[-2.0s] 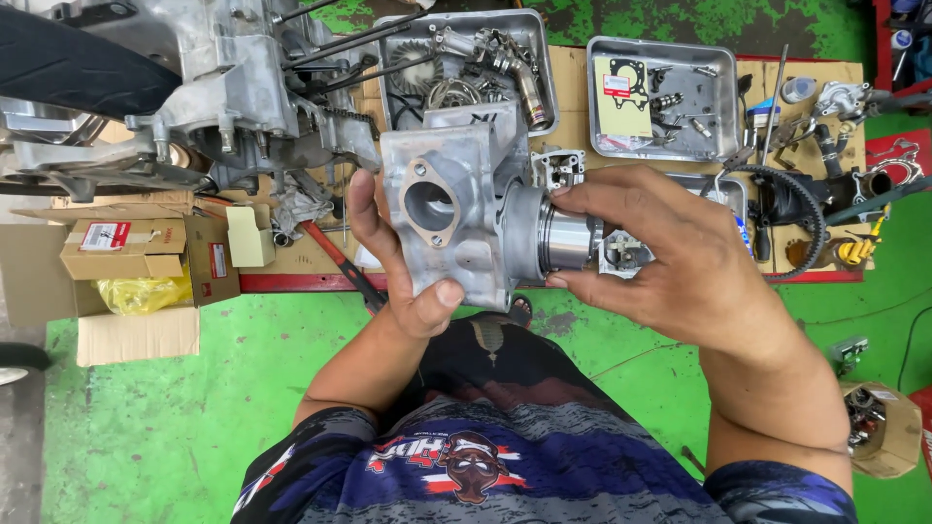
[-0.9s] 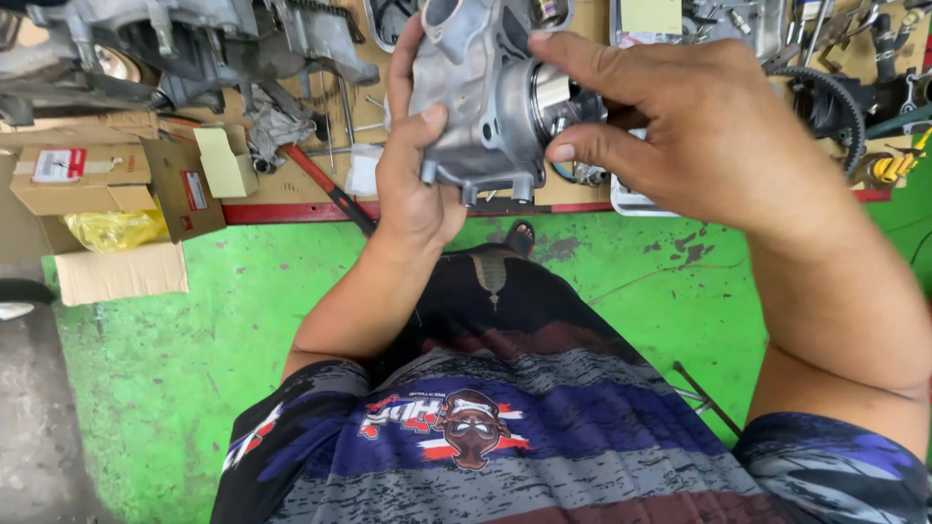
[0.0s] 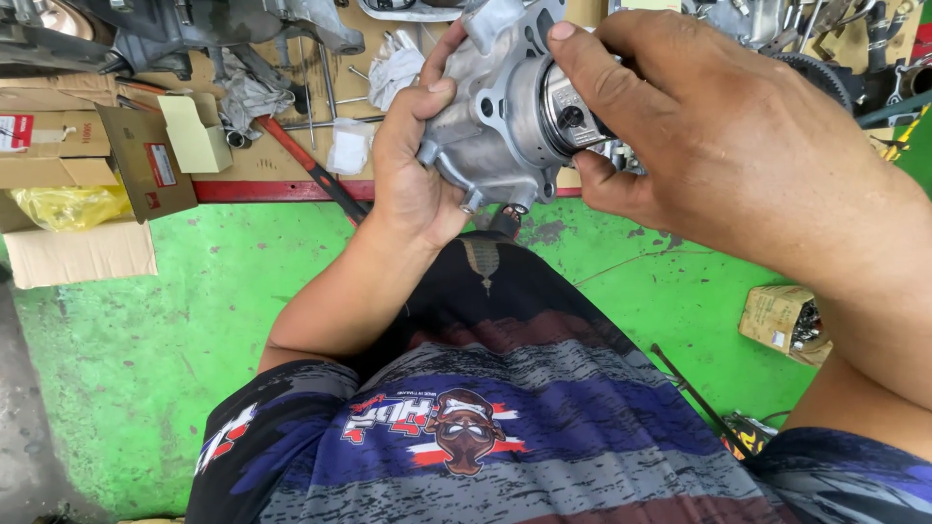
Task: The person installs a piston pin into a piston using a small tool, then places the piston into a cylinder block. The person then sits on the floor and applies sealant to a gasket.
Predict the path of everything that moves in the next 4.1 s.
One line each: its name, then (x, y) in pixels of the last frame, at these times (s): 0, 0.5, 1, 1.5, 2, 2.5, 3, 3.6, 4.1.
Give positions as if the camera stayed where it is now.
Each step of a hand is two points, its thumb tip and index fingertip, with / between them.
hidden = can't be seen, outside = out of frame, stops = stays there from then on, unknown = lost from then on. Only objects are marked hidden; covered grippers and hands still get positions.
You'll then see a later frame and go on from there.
silver aluminum cylinder block: (492, 111) (492, 111) (493, 118) (502, 115) (503, 126) (500, 129) (474, 99) (482, 123) (487, 106)
shiny piston with protruding pin: (574, 111) (569, 113) (570, 137) (574, 136) (560, 124) (557, 127) (587, 112) (592, 95) (597, 117)
left hand: (441, 84)/(468, 26) (442, 88)/(466, 27) (454, 105)/(466, 34) (462, 106)/(473, 35) (450, 89)/(489, 62) (449, 93)/(480, 68) (475, 184)/(372, 53) (488, 223)/(383, 107) (485, 207)/(386, 84)
right hand: (583, 171)/(568, 39) (580, 167)/(566, 49) (573, 179)/(568, 96) (582, 185)/(569, 84) (584, 155)/(552, 71) (571, 172)/(558, 87) (611, 46)/(577, 40) (605, 106)/(603, 125) (641, 107)/(565, 89)

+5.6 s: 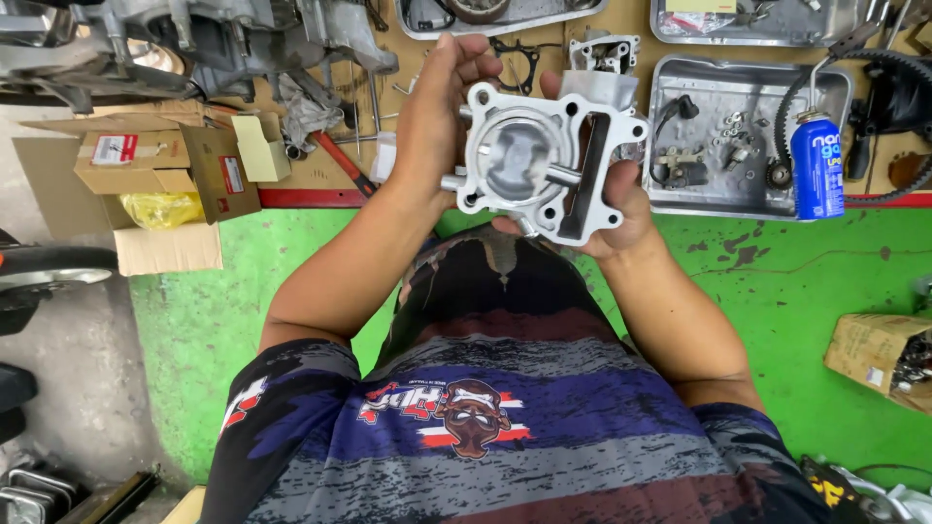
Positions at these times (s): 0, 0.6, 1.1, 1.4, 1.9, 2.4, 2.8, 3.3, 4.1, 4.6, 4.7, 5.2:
silver aluminum cylinder block: (550, 157) (599, 152) (605, 157) (616, 148) (636, 123) (623, 133) (497, 112) (461, 113) (486, 154) stops
shiny piston with protruding pin: (517, 154) (524, 183) (524, 189) (535, 162) (541, 114) (512, 112) (416, 93) (386, 83) (483, 147) stops
black cylinder gasket: (515, 64) (515, 64) (515, 64) (515, 64) (515, 64) (515, 64) (515, 64) (515, 64) (515, 64) (506, 61) (509, 71) (503, 103)
crumpled white cloth: (436, 84) (436, 84) (436, 84) (436, 84) (436, 84) (436, 84) (436, 84) (436, 84) (436, 84) (436, 84) (436, 84) (405, 121)
left hand: (446, 39)/(485, 49) (594, 233)/(586, 137) (591, 238)/(579, 140) (553, 286)/(479, 75) (521, 162)/(539, 118) (489, 149)/(523, 120) (428, 114)/(401, 69) (403, 106)/(370, 47) (494, 165)/(481, 120) (434, 100)/(410, 73) (438, 100)/(440, 64) (386, 79)/(394, 92)
right hand: (627, 172)/(544, 82) (643, 167)/(583, 77) (639, 194)/(628, 67) (636, 230)/(661, 73) (592, 231)/(713, 92) (545, 234)/(703, 131) (571, 237)/(575, 46) (498, 98)/(464, 85) (508, 106)/(507, 97) (504, 86)/(508, 83) (510, 80)/(513, 77) (517, 125)/(519, 128)

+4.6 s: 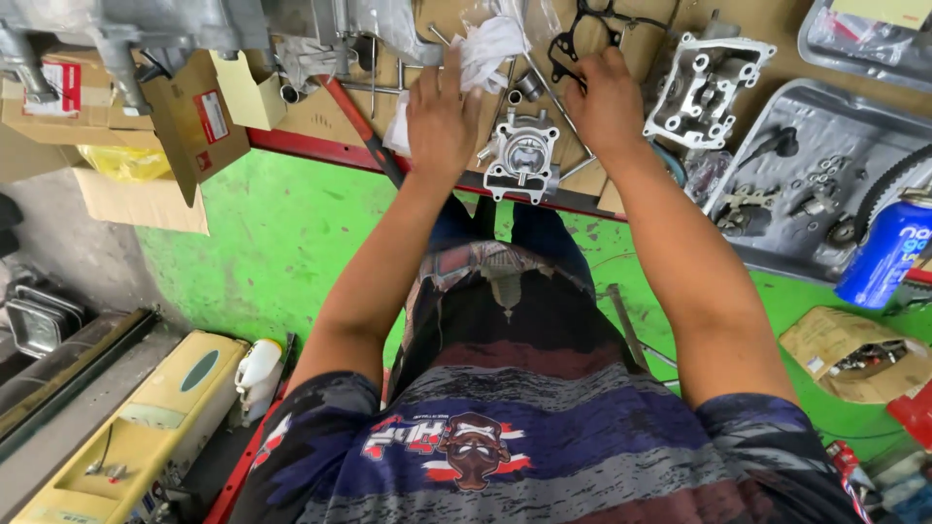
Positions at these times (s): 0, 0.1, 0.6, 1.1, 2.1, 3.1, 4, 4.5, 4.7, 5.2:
black cylinder gasket: (585, 42) (585, 73) (563, 161) (376, 182) (311, 213) (363, 268) (384, 357) stops
crumpled white cloth: (491, 51) (491, 51) (435, 97) (367, 179) (446, 74) hidden hidden hidden hidden hidden
small white sealant tube: (442, 152) (442, 152) (442, 152) (442, 152) (442, 152) (435, 140) (393, 364) (391, 367) (391, 367) (399, 361)
left hand: (478, 87)/(453, 46) (482, 72)/(496, 23) (419, 41)/(427, 50) (333, 172)/(354, 176) (297, 236)/(300, 217) (367, 278)/(368, 271) (400, 368)/(396, 365) (397, 371)/(392, 369) (396, 371)/(391, 371) (403, 368)/(395, 369)
right hand: (573, 79)/(579, 74) (582, 89)/(587, 84) (574, 197)/(575, 197) (430, 226)/(422, 204) (447, 136)/(459, 113) (448, 144)/(450, 149) (408, 367)/(399, 365) (404, 372)/(399, 363) (404, 371)/(399, 362) (409, 361)/(406, 351)

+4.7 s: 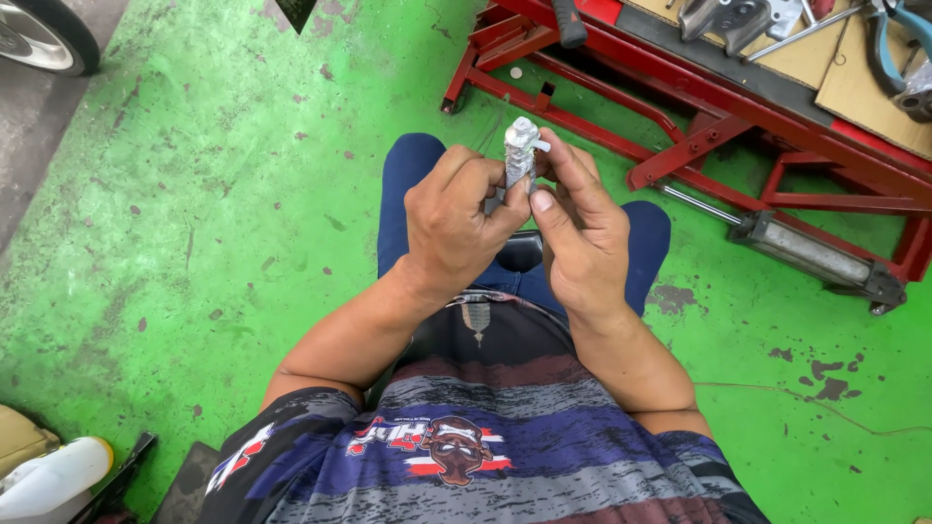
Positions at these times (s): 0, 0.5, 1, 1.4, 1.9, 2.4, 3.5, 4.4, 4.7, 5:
black cylinder gasket: (498, 125) (503, 140) (480, 90) (474, 89) (485, 81) hidden (526, 146) (463, 156) (482, 157) (486, 164)
small white sealant tube: (520, 157) (537, 155) (543, 133) (534, 126) (531, 136) (536, 157) (512, 179) outside hidden hidden
left hand: (525, 175)/(502, 190) (541, 177)/(514, 186) (543, 152)/(537, 145) (535, 137)/(533, 136) (518, 148)/(520, 145) (406, 121)/(411, 99) (512, 186)/(513, 152) (433, 132)/(437, 111) (426, 128)/(437, 99) (425, 140)/(438, 106)
right hand: (535, 192)/(549, 138) (552, 175)/(561, 131) (557, 171)/(569, 132) (544, 172)/(561, 137) (540, 179)/(555, 144) (545, 170)/(559, 127) (520, 201)/(528, 162) (630, 6)/outside (556, 142)/(581, 89) (556, 188)/(584, 141)

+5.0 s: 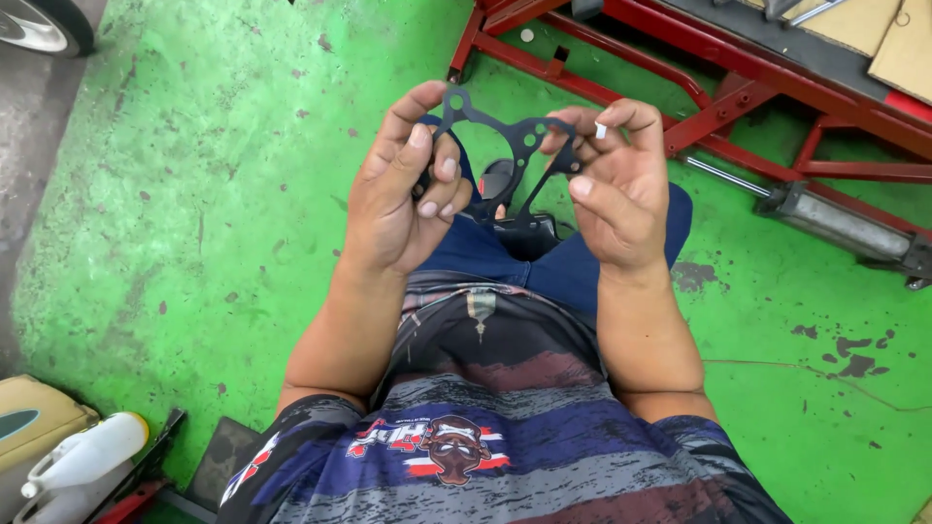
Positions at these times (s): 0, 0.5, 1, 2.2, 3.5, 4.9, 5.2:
black cylinder gasket: (495, 157) (487, 190) (462, 208) (459, 195) (446, 192) (430, 182) (437, 186)
left hand: (426, 133)/(440, 92) (429, 286)/(466, 111) (455, 299)/(475, 142) (473, 284)/(457, 127) (466, 288)/(441, 126) (488, 253)/(403, 115) (475, 267)/(421, 118)
right hand: (575, 184)/(607, 128) (565, 172)/(607, 130) (558, 203)/(585, 161) (524, 220)/(528, 199) (519, 230)/(522, 210) (525, 251)/(532, 232) (519, 238)/(529, 219)

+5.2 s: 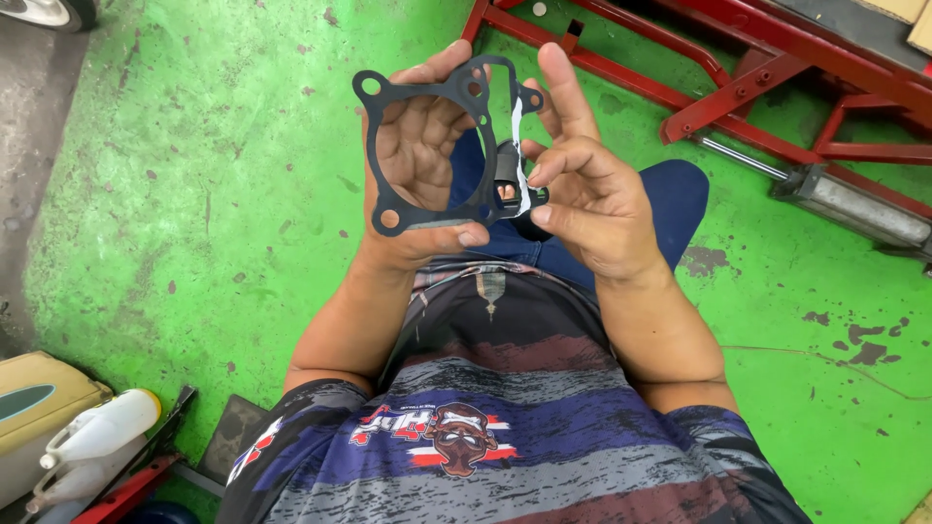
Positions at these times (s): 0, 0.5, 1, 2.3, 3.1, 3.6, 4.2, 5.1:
black cylinder gasket: (444, 150) (437, 144) (434, 154) (415, 151) (453, 183) (505, 151) (464, 168) (445, 186)
left hand: (482, 236)/(428, 76) (469, 228)/(411, 75) (476, 235)/(398, 83) (482, 225)/(385, 90) (494, 219)/(391, 193) (466, 201)/(450, 136) (535, 230)/(405, 149) (409, 261)/(468, 113)
right hand: (528, 209)/(539, 187) (525, 216)/(544, 199) (522, 218)/(531, 174) (512, 245)/(503, 187) (523, 202)/(579, 90) (575, 158)/(633, 51) (537, 180)/(575, 79) (729, 192)/(557, 185)

